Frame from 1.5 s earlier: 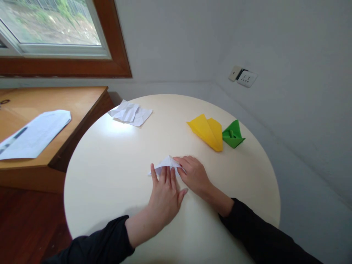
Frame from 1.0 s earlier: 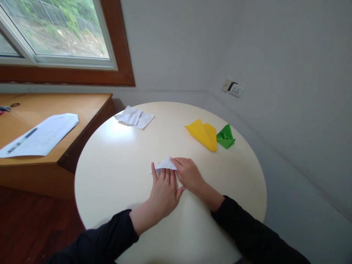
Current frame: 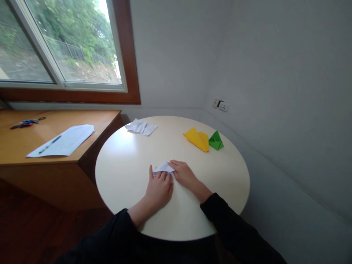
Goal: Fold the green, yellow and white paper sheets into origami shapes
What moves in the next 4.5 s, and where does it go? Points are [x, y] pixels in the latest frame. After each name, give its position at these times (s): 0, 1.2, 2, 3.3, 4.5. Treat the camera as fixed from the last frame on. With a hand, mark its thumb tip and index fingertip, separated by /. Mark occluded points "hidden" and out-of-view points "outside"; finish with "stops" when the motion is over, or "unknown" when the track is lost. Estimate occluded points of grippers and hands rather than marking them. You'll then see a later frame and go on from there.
white folded origami paper: [164, 169] [173, 171] [168, 166] [176, 162] [172, 156]
left hand: [170, 183]/[172, 180] [173, 174]/[171, 162] [161, 176]/[165, 157] [165, 163]/[171, 158] [164, 156]/[168, 152]
right hand: [175, 170]/[167, 164] [179, 160]/[175, 160] [190, 165]/[185, 166] [199, 168]/[196, 153] [176, 153]/[181, 144]

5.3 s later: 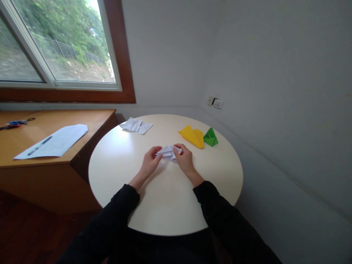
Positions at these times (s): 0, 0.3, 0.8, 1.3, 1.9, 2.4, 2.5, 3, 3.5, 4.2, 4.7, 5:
white folded origami paper: [168, 153] [169, 154] [166, 156] [164, 153] [163, 149] [162, 150] [162, 150] [162, 151] [167, 156] [166, 161] [169, 157] [167, 155]
left hand: [162, 153]/[163, 149] [165, 154]/[165, 153] [165, 154]/[165, 155] [163, 155]/[162, 159] [158, 149]/[156, 153] [155, 149]/[155, 145] [155, 149]/[155, 145] [156, 150]/[156, 146] [162, 153]/[162, 151] [162, 151]/[165, 153] [158, 146]/[164, 149] [163, 151]/[163, 150]
right hand: [175, 148]/[173, 146] [175, 148]/[173, 147] [170, 151]/[167, 150] [168, 158]/[159, 154] [162, 164]/[153, 161] [172, 149]/[181, 139] [171, 150]/[178, 140] [167, 153]/[171, 142] [169, 154]/[169, 143] [169, 156]/[171, 152] [172, 150]/[173, 148] [172, 149]/[173, 146]

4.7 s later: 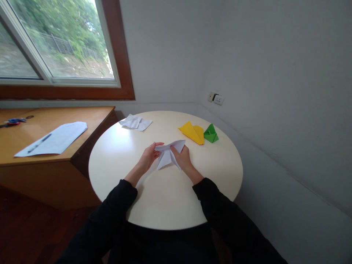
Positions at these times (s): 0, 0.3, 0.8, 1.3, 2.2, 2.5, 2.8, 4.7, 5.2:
white folded origami paper: [168, 153] [167, 151] [167, 150] [165, 146] [168, 144] [168, 143] [167, 143] [165, 150] [171, 151]
left hand: [157, 142]/[164, 145] [162, 147]/[162, 146] [161, 152]/[162, 150] [158, 149]/[157, 151] [163, 148]/[163, 154] [164, 148]/[165, 153] [168, 147]/[171, 148] [160, 141]/[162, 142] [172, 151]/[172, 146]
right hand: [171, 146]/[172, 144] [172, 145]/[172, 142] [173, 145]/[173, 142] [170, 148]/[169, 147] [167, 147]/[166, 147] [166, 147]/[165, 146] [168, 147]/[168, 142] [169, 146]/[170, 146] [172, 147]/[174, 142]

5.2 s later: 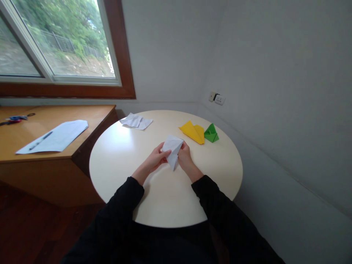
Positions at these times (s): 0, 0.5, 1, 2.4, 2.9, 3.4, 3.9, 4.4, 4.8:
white folded origami paper: [172, 150] [170, 150] [161, 144] [168, 137] [169, 139] [171, 145] [169, 137] stops
left hand: [173, 150]/[173, 145] [169, 147]/[169, 144] [159, 142]/[159, 140] [162, 143]/[159, 135] [161, 146]/[161, 136] [163, 146]/[164, 141] [161, 143]/[158, 136] [167, 143]/[169, 145] [165, 144]/[164, 144]
right hand: [173, 146]/[175, 141] [177, 143]/[182, 137] [166, 146]/[167, 146] [170, 144]/[169, 145] [172, 142]/[171, 144] [173, 142]/[173, 144] [172, 143]/[171, 143] [166, 148]/[165, 146] [165, 149]/[163, 149]

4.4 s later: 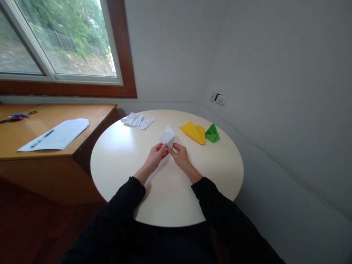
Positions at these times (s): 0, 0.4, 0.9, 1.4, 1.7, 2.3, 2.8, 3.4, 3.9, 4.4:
white folded origami paper: [168, 137] [169, 139] [170, 142] [168, 140] [166, 139] [163, 139] [162, 143] [164, 141] [169, 141] [168, 141]
left hand: [168, 143]/[170, 145] [165, 143]/[164, 144] [164, 143]/[163, 143] [158, 142]/[160, 142] [157, 141]/[159, 140] [154, 139]/[156, 140] [156, 139]/[155, 142] [155, 140]/[157, 141] [161, 144]/[163, 143] [160, 144]/[162, 143]
right hand: [167, 147]/[166, 146] [165, 148]/[164, 149] [172, 142]/[167, 143] [172, 142]/[170, 142] [177, 139]/[175, 138] [168, 147]/[168, 143] [167, 148]/[165, 147] [169, 145]/[169, 144] [175, 140]/[174, 143] [174, 140]/[174, 145]

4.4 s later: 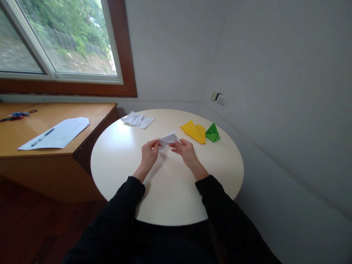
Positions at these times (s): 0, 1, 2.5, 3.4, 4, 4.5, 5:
right hand: [175, 140]/[175, 144] [167, 147]/[168, 148] [174, 150]/[167, 142] [171, 146]/[165, 140] [169, 146]/[168, 147] [171, 145]/[170, 147] [180, 139]/[178, 143]

